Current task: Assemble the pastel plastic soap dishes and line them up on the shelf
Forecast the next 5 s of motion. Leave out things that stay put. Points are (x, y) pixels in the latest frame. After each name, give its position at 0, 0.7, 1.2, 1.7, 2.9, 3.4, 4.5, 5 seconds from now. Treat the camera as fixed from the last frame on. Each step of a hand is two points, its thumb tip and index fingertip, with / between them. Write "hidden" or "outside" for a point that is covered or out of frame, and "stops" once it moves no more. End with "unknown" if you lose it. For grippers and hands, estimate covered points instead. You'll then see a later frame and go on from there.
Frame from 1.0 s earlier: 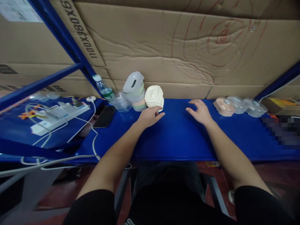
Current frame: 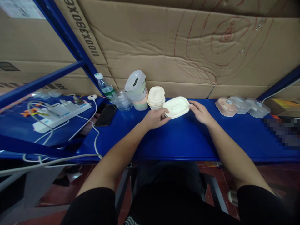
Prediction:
cream soap dish base: (176, 107) (176, 122) (176, 122) (176, 122) (176, 122) (176, 123) (176, 126) (176, 126)
gray slotted soap tray: (135, 82) (135, 82) (136, 81) (135, 81) (133, 78) (133, 78) (178, 111) (176, 120)
left hand: (169, 118)/(168, 114) (146, 96)/(143, 93) (136, 93)/(133, 87) (135, 92)/(134, 89) (133, 90)/(129, 89) (136, 91)/(131, 89) (169, 118)/(168, 105) (167, 125)/(168, 116)
right hand: (188, 106)/(186, 102) (181, 120)/(181, 115) (181, 121)/(180, 115) (181, 120)/(180, 115) (181, 120)/(181, 115) (181, 120)/(181, 115) (184, 109)/(182, 107) (181, 118)/(182, 117)

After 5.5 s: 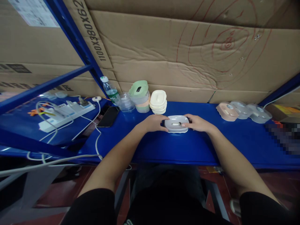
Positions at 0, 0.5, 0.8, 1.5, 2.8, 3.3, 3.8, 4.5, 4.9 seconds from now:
gray slotted soap tray: (177, 124) (176, 124) (176, 125) (176, 125) (176, 126) (176, 125) (188, 114) (209, 108) (210, 108)
clear plastic lid: (126, 101) (126, 101) (124, 98) (119, 91) (177, 119) (177, 122) (188, 112) (209, 106) (210, 105)
left hand: (168, 132)/(170, 120) (166, 122)/(165, 113) (122, 92)/(122, 89) (119, 93)/(118, 95) (172, 117)/(167, 112) (172, 120)/(169, 118) (167, 113)/(164, 113) (168, 117)/(165, 113) (163, 112)/(159, 101)
right hand: (181, 125)/(181, 120) (180, 125)/(180, 120) (181, 125)/(180, 119) (181, 125)/(180, 119) (183, 129)/(182, 113) (185, 132)/(183, 116) (188, 121)/(192, 107) (188, 120)/(193, 110) (193, 114)/(198, 107)

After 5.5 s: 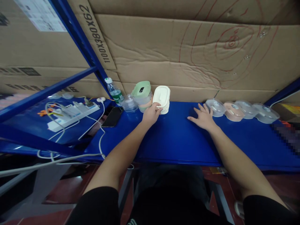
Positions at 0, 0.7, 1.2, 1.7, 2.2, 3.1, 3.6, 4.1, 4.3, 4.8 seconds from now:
cream soap dish base: (161, 97) (166, 96) (183, 117) (179, 125) (178, 125) (178, 125) (179, 129) (179, 129) hidden hidden
green slotted soap tray: (142, 89) (142, 89) (142, 89) (142, 88) (141, 88) (162, 93) (179, 116) (179, 124) stops
left hand: (160, 109)/(160, 107) (163, 110)/(163, 108) (173, 122)/(175, 117) (149, 100)/(146, 94) (143, 100)/(140, 97) (147, 92)/(147, 99) (169, 108)/(166, 117) (172, 118)/(168, 124) (172, 118)/(169, 122) (171, 118)/(167, 123)
right hand: (188, 116)/(193, 108) (187, 113)/(190, 106) (188, 114)/(189, 115) (184, 124)/(185, 117) (184, 125)/(183, 119) (185, 119)/(184, 113) (186, 115)/(192, 126) (184, 122)/(194, 132) (185, 121)/(194, 132) (184, 119)/(193, 130)

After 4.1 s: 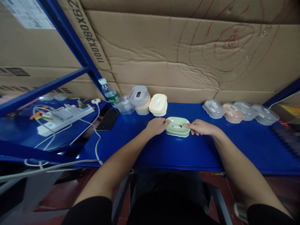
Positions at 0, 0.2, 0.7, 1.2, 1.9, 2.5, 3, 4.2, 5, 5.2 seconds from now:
green slotted soap tray: (178, 126) (177, 126) (177, 128) (176, 128) (176, 128) (174, 129) (174, 130) (174, 129) (197, 108) (197, 108)
clear plastic lid: (125, 104) (125, 104) (125, 104) (125, 103) (125, 103) (113, 83) (173, 118) (175, 126) (197, 105) (197, 106)
left hand: (170, 120)/(166, 126) (170, 120)/(167, 124) (169, 121)/(165, 126) (126, 100)/(125, 97) (122, 99)/(121, 100) (113, 89)/(109, 92) (168, 113)/(167, 111) (172, 122)/(166, 127) (168, 121)/(166, 117) (162, 114)/(160, 109)
right hand: (183, 124)/(192, 135) (183, 124)/(193, 135) (182, 122)/(192, 133) (182, 122)/(192, 132) (180, 126)/(181, 115) (177, 138)/(175, 115) (179, 139)/(181, 109) (183, 134)/(178, 115) (188, 121)/(190, 111) (187, 121)/(189, 112)

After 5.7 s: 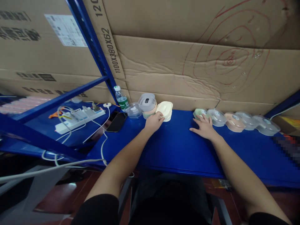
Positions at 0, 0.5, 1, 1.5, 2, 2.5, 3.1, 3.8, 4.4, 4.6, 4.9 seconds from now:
cream soap dish base: (164, 110) (181, 116) (180, 135) (180, 135) (180, 135) (179, 138) (179, 138) hidden hidden hidden hidden
gray slotted soap tray: (147, 101) (147, 101) (147, 101) (147, 100) (145, 87) (185, 119) (179, 131) stops
clear plastic lid: (134, 110) (134, 110) (134, 110) (134, 110) (134, 110) (134, 110) (134, 110) (134, 110) (135, 110) (135, 110) (135, 95)
left hand: (163, 119)/(162, 117) (172, 122)/(171, 119) (169, 121)/(166, 122) (144, 109)/(144, 106) (144, 101)/(141, 102) (174, 119)/(171, 124) (171, 128)/(170, 131) (174, 131)/(171, 131) (139, 115)/(135, 112) (135, 111)/(132, 109) (135, 102)/(131, 103)
right hand: (190, 129)/(192, 120) (190, 124)/(193, 109) (185, 130)/(187, 126) (185, 130)/(185, 126) (185, 130)/(185, 126) (196, 117)/(193, 119) (185, 131)/(193, 136) (186, 134)/(193, 140) (185, 132)/(191, 138) stops

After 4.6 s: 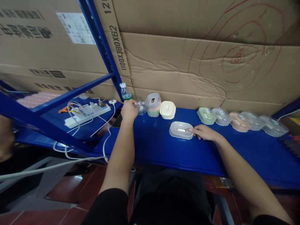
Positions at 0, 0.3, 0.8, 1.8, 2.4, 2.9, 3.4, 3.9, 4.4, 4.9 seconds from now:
gray slotted soap tray: (181, 130) (181, 130) (182, 132) (182, 130) (184, 129) (184, 128) (184, 129) (188, 123) (191, 121) (193, 117)
clear plastic lid: (140, 106) (141, 91) (183, 122) (183, 127) (184, 126) (184, 125) (184, 126) (188, 120) (191, 118) (193, 114)
left hand: (139, 108)/(137, 106) (140, 98)/(136, 99) (178, 116)/(178, 115) (176, 121)/(172, 124) (176, 121)/(173, 125) (179, 122)/(176, 123) (178, 124)/(176, 126) (182, 128)/(179, 128) (181, 132)/(180, 128) (180, 131)/(179, 126)
right hand: (188, 129)/(195, 136) (188, 128)/(195, 135) (192, 121)/(194, 124) (189, 120)/(194, 132) (189, 127)/(191, 123) (191, 133)/(190, 119) (190, 133)/(189, 119) (190, 126)/(189, 116) (191, 128)/(189, 119) (193, 123)/(191, 118)

